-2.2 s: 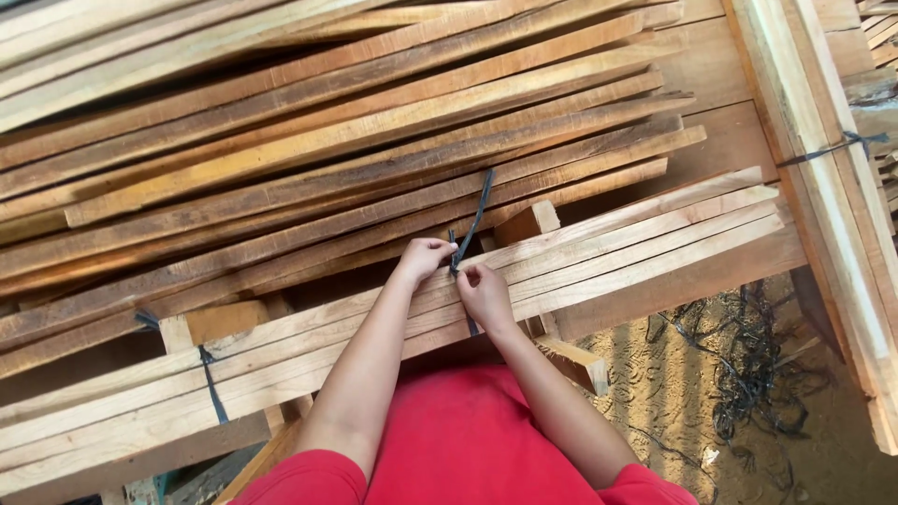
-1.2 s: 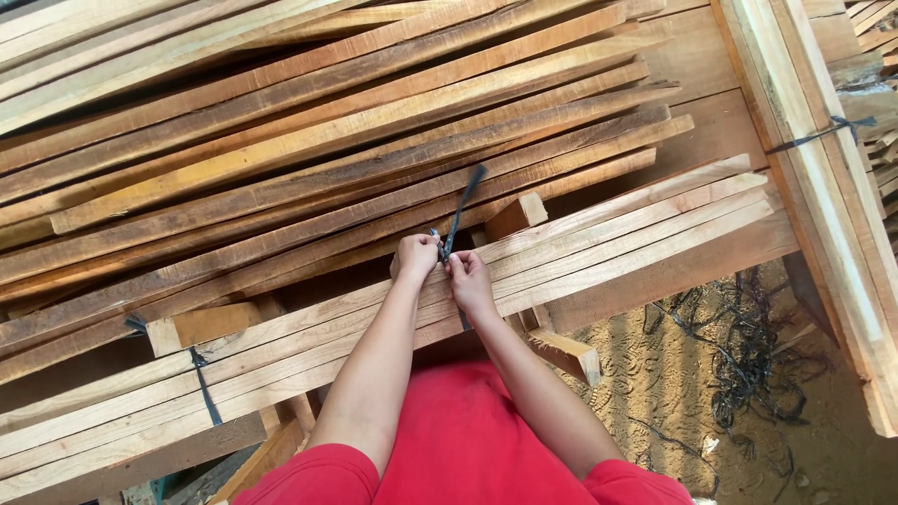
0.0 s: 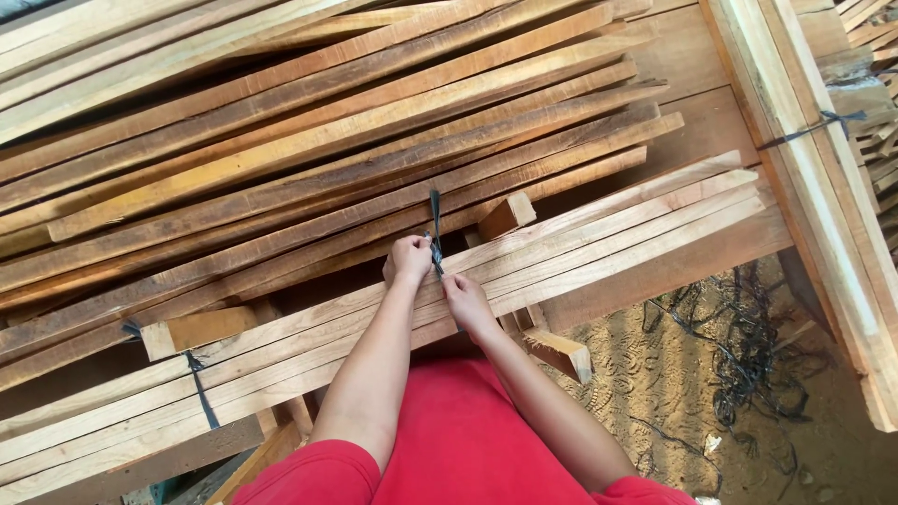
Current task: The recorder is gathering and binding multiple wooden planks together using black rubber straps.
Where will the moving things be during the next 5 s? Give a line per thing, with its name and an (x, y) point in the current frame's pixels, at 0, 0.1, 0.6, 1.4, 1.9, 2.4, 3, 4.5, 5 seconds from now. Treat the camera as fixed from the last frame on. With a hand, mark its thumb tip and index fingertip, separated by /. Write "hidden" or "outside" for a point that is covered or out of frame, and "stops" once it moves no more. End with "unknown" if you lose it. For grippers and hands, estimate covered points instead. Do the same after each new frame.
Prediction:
bundle of wooden planks: (368, 325) (368, 325) (368, 325) (372, 327) (358, 329) (362, 320) (343, 333) (352, 330) (358, 321)
black rubber strap: (436, 255) (439, 256) (436, 254) (461, 247) (461, 247) (461, 247) (461, 247) (472, 253) (490, 283)
left hand: (426, 243)/(429, 244) (427, 242)/(431, 244) (421, 236)/(427, 236) (376, 295)/(349, 272) (414, 354)/(377, 298) (418, 350)/(383, 294) (324, 360)/(329, 370) (384, 357)/(379, 353) (385, 340)/(376, 326)
right hand: (446, 280)/(442, 297) (447, 282)/(441, 293) (446, 277)/(442, 291) (398, 297)/(405, 269) (375, 301)/(413, 288) (387, 302)/(413, 283) (321, 320)/(337, 292) (382, 322)/(396, 278) (394, 329)/(393, 275)

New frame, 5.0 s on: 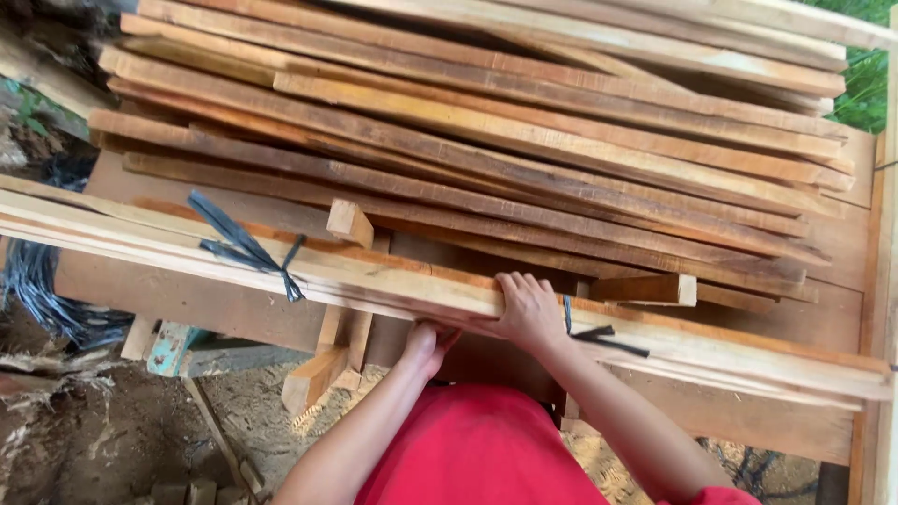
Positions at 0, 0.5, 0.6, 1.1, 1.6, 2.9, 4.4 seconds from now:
bundle of wooden planks: (442, 299) (449, 309) (445, 310) (458, 314) (456, 311) (452, 310) (444, 320)
black rubber strap: (575, 334) (576, 368) (576, 367) (572, 375) (575, 377) hidden (553, 363)
left hand: (442, 329)/(437, 312) (475, 353)/(476, 330) (454, 344)/(455, 281) (431, 323)/(446, 286) (441, 327)/(451, 284) (414, 326)/(414, 342) (423, 289)/(416, 305)
right hand: (476, 325)/(498, 278) (480, 345)/(490, 298) (478, 346)/(492, 295) (476, 346)/(497, 305) (477, 344)/(497, 303) (461, 306)/(474, 297) (481, 321)/(496, 304)

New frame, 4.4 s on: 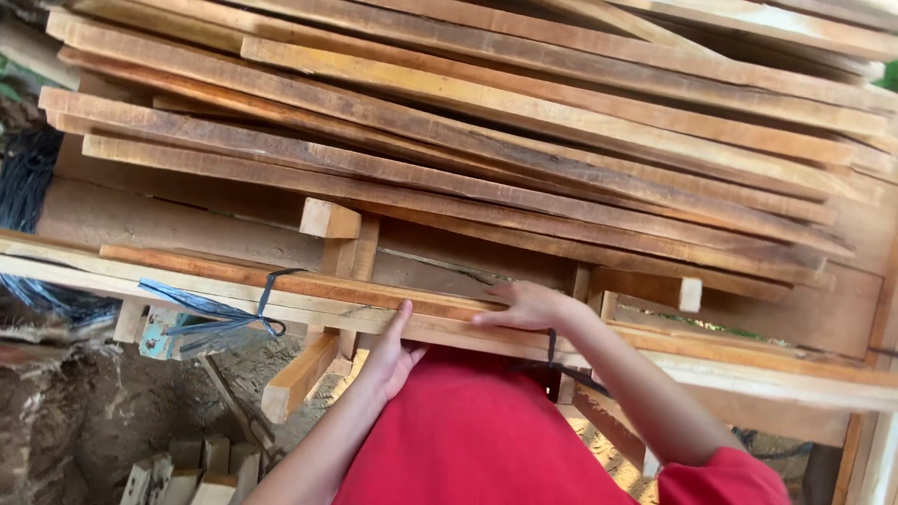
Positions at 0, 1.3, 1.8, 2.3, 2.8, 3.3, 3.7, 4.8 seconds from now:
bundle of wooden planks: (435, 320) (457, 327) (444, 322) (436, 328) (442, 324) (438, 316) (437, 318) (428, 296)
black rubber strap: (551, 358) (543, 358) (552, 349) (548, 355) (555, 349) (566, 343) (566, 344) (539, 343)
left hand: (410, 292)/(405, 303) (487, 313)/(501, 318) (436, 328)/(456, 332) (421, 320)/(453, 332) (429, 339)/(459, 337) (429, 317)/(445, 328) (431, 303)/(445, 322) (439, 309)/(431, 317)
right hand: (473, 321)/(490, 296) (516, 308)/(531, 315) (487, 296)/(500, 304) (482, 303)/(503, 309) (484, 298)/(512, 299) (470, 284)/(486, 297) (470, 286)/(480, 304) (470, 277)/(503, 281)

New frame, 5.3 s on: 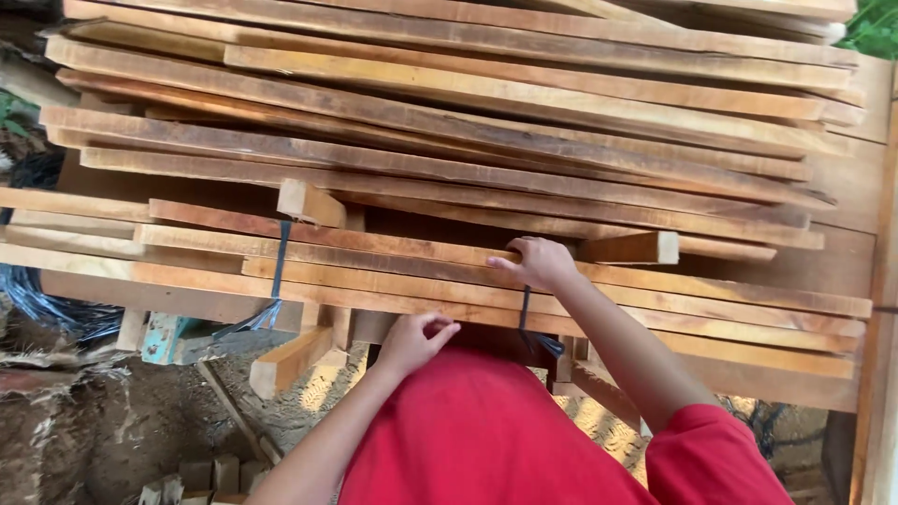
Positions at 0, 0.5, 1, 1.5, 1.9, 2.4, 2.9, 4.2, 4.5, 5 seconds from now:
black rubber strap: (525, 316) (523, 312) (529, 308) (535, 320) (528, 326) (535, 258) (527, 318) (522, 300) (528, 307) (532, 322)
left hand: (455, 331)/(453, 324) (449, 324)/(469, 274) (457, 325)/(475, 273) (383, 298)/(388, 319) (349, 272)/(381, 300) (349, 279)/(378, 302) (351, 276)/(378, 298) (348, 278)/(365, 308) (350, 280)/(371, 309) (347, 298)/(380, 316)
right hand: (492, 262)/(511, 254) (488, 260)/(514, 264) (493, 262)/(520, 258) (439, 246)/(459, 247) (416, 256)/(444, 249) (395, 257)/(420, 249) (419, 248)/(431, 237) (514, 293)/(526, 267) (503, 279)/(518, 266) (513, 307)/(530, 271)

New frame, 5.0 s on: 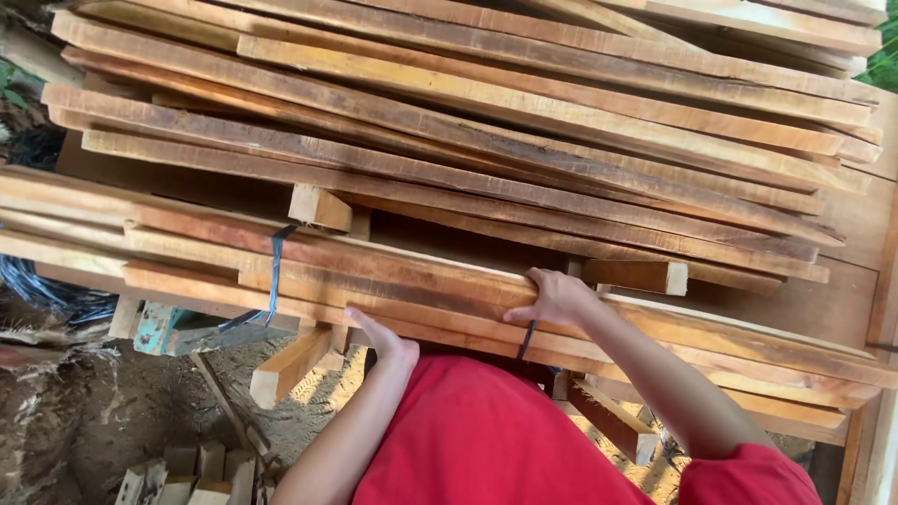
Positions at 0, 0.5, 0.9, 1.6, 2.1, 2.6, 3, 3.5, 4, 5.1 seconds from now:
bundle of wooden planks: (421, 295) (420, 293) (425, 298) (424, 303) (412, 313) (408, 312) (413, 312) (461, 467) outside outside
black rubber strap: (528, 337) hidden hidden (538, 328) (529, 333) (538, 333) (559, 330) outside outside outside
right hand: (509, 321)/(528, 285) (518, 335)/(535, 279) (532, 346)/(537, 290) (511, 289)/(518, 296) (484, 291)/(503, 312) (491, 290)/(503, 304) (507, 282)/(541, 303) (632, 456)/(661, 456) outside outside

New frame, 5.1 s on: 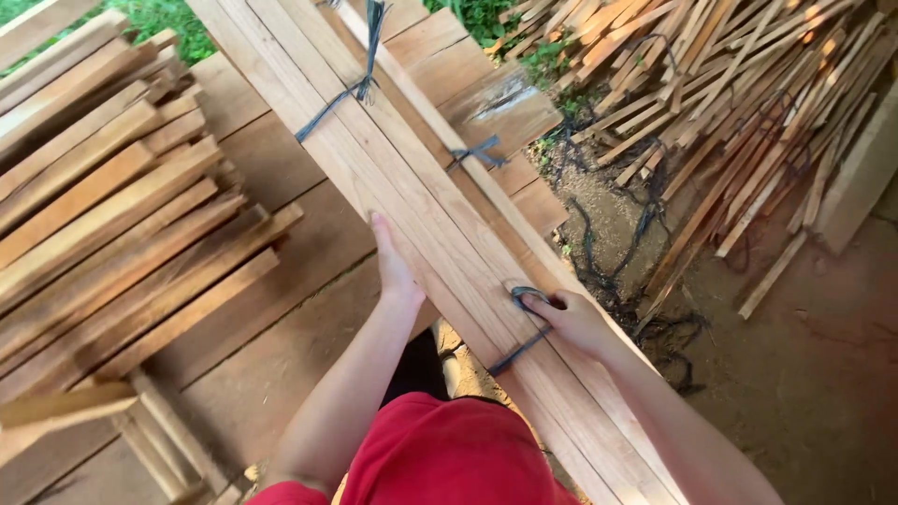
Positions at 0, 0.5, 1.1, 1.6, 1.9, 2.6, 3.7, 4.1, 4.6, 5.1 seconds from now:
bundle of wooden planks: (442, 231) (407, 170) (399, 141) (407, 131) (405, 136) (387, 120) (404, 131) (396, 162) (394, 132) (401, 141)
black rubber strap: (536, 323) (481, 239) (463, 194) (468, 178) (472, 181) (463, 160) (488, 175) (470, 227) (476, 179) (460, 156)
left hand: (373, 213)/(398, 214) (335, 111)/(354, 146) (354, 113)/(323, 130) (392, 141)/(387, 161) (388, 151)/(380, 170) (395, 190)/(421, 184) (336, 100)/(330, 132) (349, 126)/(346, 136) (389, 182)/(379, 207) (478, 265)/(469, 274)
right hand: (525, 303)/(537, 313) (475, 221)/(485, 239) (472, 178)/(473, 186) (466, 163)/(472, 168) (476, 173)/(480, 196) (478, 163)/(475, 185) (413, 64)/(438, 70) (365, 105)/(399, 128) (496, 166)/(501, 165) (535, 260)/(560, 258)

